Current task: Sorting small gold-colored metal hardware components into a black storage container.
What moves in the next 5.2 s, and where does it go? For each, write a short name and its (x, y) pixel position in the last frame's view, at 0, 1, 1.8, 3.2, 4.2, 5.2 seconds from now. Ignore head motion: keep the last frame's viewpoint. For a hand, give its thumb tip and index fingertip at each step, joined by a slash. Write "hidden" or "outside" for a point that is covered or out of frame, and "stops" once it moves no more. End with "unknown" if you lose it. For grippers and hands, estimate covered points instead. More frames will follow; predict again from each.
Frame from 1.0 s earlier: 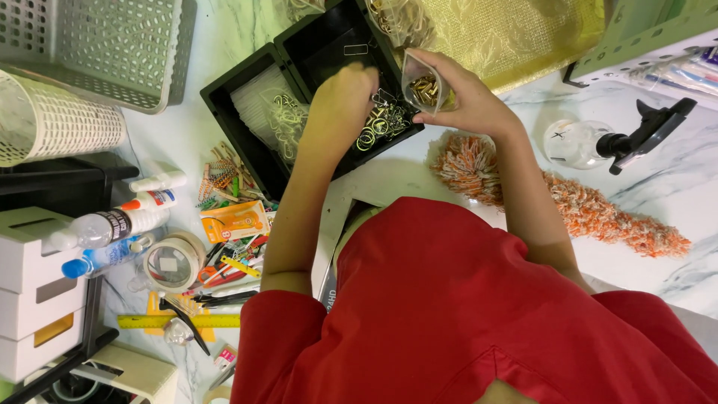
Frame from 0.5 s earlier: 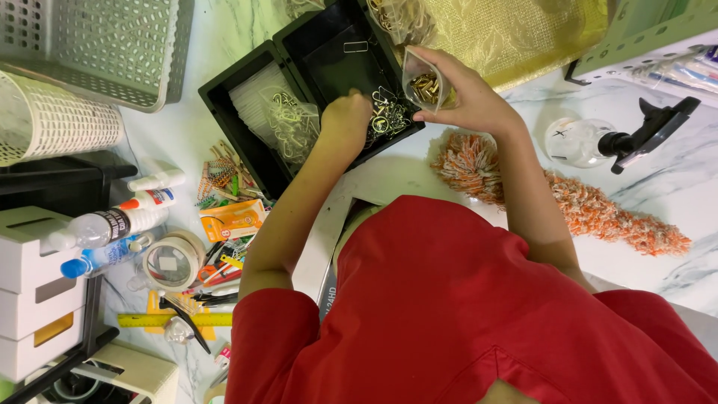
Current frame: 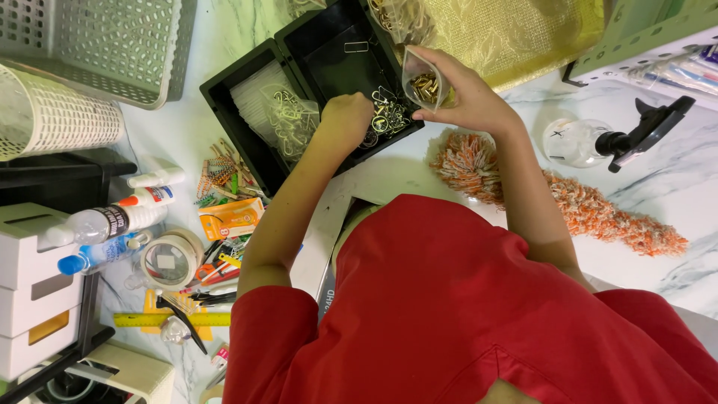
left hand: (355, 119)/(358, 120) (419, 91)/(416, 72) (375, 112)/(372, 97) (407, 96)/(407, 78) (370, 110)/(375, 101) (378, 104)/(384, 97)

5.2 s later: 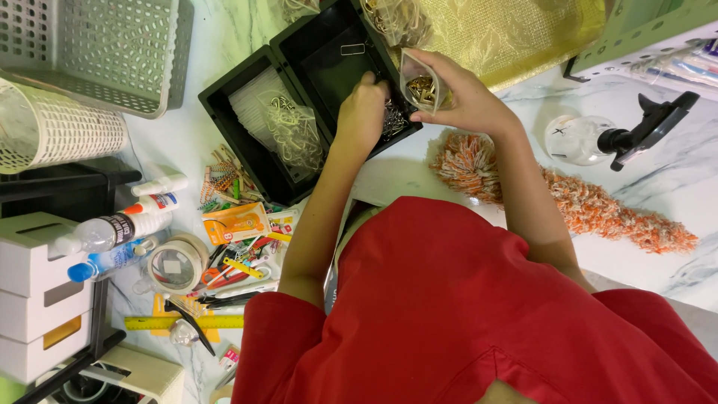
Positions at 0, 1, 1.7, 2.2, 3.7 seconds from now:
left hand: (375, 104)/(382, 96) (401, 79)/(397, 70) (352, 129)/(359, 126) (353, 127)/(357, 125) (407, 78)/(405, 67)
right hand: (412, 123)/(410, 50) (411, 125)/(409, 52) (410, 126)/(407, 51) (412, 125)/(409, 52) (412, 127)/(428, 32)

